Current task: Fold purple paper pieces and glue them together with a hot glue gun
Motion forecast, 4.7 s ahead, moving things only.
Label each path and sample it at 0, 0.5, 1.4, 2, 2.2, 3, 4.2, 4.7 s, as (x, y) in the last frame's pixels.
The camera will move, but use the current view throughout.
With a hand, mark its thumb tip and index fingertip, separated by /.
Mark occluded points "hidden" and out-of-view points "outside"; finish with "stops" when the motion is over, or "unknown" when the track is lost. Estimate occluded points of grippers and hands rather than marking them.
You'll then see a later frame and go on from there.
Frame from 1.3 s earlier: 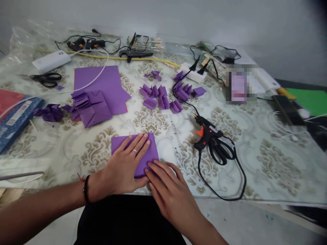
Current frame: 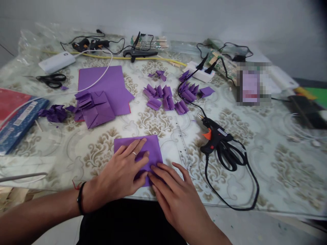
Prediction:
left hand: (143, 170)/(148, 156) (143, 169)/(148, 155) (144, 169)/(152, 151) (145, 170)/(150, 151) (143, 169)/(149, 151) (134, 157)/(146, 147) (135, 164)/(151, 153) (139, 172)/(152, 156)
right hand: (155, 183)/(146, 175) (156, 183)/(150, 179) (161, 183)/(152, 179) (159, 185)/(155, 172) (158, 186)/(156, 166) (159, 183)/(140, 171) (158, 167)/(151, 164) (170, 188)/(160, 179)

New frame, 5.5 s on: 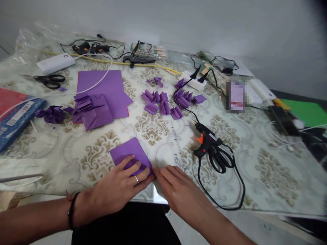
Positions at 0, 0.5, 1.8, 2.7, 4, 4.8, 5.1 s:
purple paper sheet: (131, 166) (132, 166) (133, 167) (130, 170) (132, 157) (130, 155) (131, 155)
left hand: (137, 187)/(154, 176) (137, 188)/(154, 176) (138, 188)/(154, 177) (103, 149)/(112, 142) (132, 168)/(146, 154) (132, 159)/(144, 151) (133, 159)/(144, 151)
right hand: (165, 181)/(154, 177) (156, 166)/(144, 160) (143, 149)/(134, 143) (134, 190)/(133, 196) (153, 164)/(151, 149) (145, 169)/(142, 154) (149, 168)/(142, 153)

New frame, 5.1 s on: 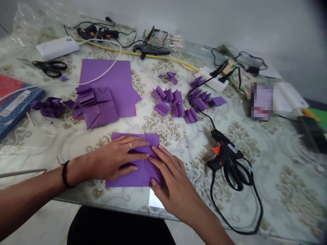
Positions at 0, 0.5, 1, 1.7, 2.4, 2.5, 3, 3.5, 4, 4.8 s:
left hand: (137, 166)/(151, 157) (139, 163)/(151, 158) (148, 176)/(149, 154) (147, 175)/(150, 147) (151, 179)/(150, 149) (150, 179)/(150, 148) (140, 164)/(147, 155) (140, 163)/(149, 150) (142, 161)/(149, 150) (146, 180)/(146, 151)
right hand: (155, 177)/(148, 159) (154, 180)/(145, 171) (152, 177)/(148, 168) (153, 175)/(148, 161) (153, 175)/(146, 160) stops

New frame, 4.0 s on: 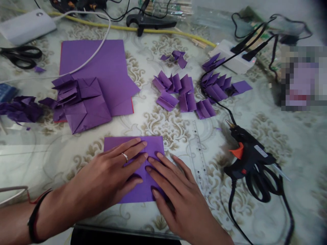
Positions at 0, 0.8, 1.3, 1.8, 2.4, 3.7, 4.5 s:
left hand: (141, 174)/(149, 158) (148, 193)/(146, 158) (147, 192)/(145, 160) (145, 189)/(145, 159) (144, 183)/(145, 159) (149, 194)/(149, 160) (150, 196)/(150, 162)
right hand: (156, 186)/(145, 170) (155, 189)/(145, 170) (156, 198)/(145, 187) (158, 212)/(146, 196) (158, 219)/(146, 204) (166, 198)/(160, 176) (160, 168)/(161, 149)

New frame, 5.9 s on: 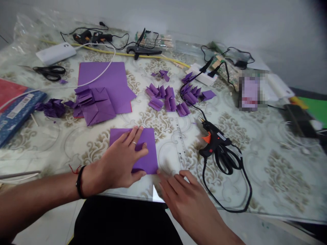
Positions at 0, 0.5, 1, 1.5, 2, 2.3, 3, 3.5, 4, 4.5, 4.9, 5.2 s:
purple paper sheet: (133, 151) (133, 151) (133, 151) (133, 151) (133, 151) (133, 152) (132, 150) (138, 168) (137, 173) (143, 179) (135, 167) (136, 154)
left hand: (144, 172)/(145, 148) (145, 172)/(147, 147) (146, 173)/(154, 146) (145, 173)/(150, 146) unknown
right hand: (166, 184)/(156, 173) (160, 179)/(155, 169) (159, 168)/(156, 156) (164, 153)/(155, 139) (160, 143)/(153, 130) (162, 151)/(153, 140) (166, 179)/(155, 169) (164, 162)/(161, 152) (154, 159)/(152, 144) (156, 152)/(152, 156) (163, 146)/(160, 151) (187, 127)/(182, 127)

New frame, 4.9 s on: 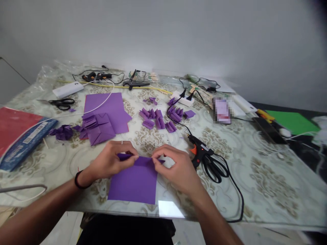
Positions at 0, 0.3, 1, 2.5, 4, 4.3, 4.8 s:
purple paper sheet: (134, 179) (135, 167) (141, 180) (132, 154) (146, 170) (143, 173) (142, 173)
left hand: (139, 157)/(139, 161) (133, 145)/(132, 151) (140, 157)/(142, 160) (124, 134)/(124, 137) (134, 182)/(146, 169) (135, 183)/(146, 170) (136, 181)/(137, 176)
right hand: (157, 159)/(154, 163) (172, 142)/(169, 143) (145, 157)/(145, 160) (168, 139)/(169, 140) (158, 169)/(162, 152) (147, 182)/(145, 158) (156, 187)/(140, 171)

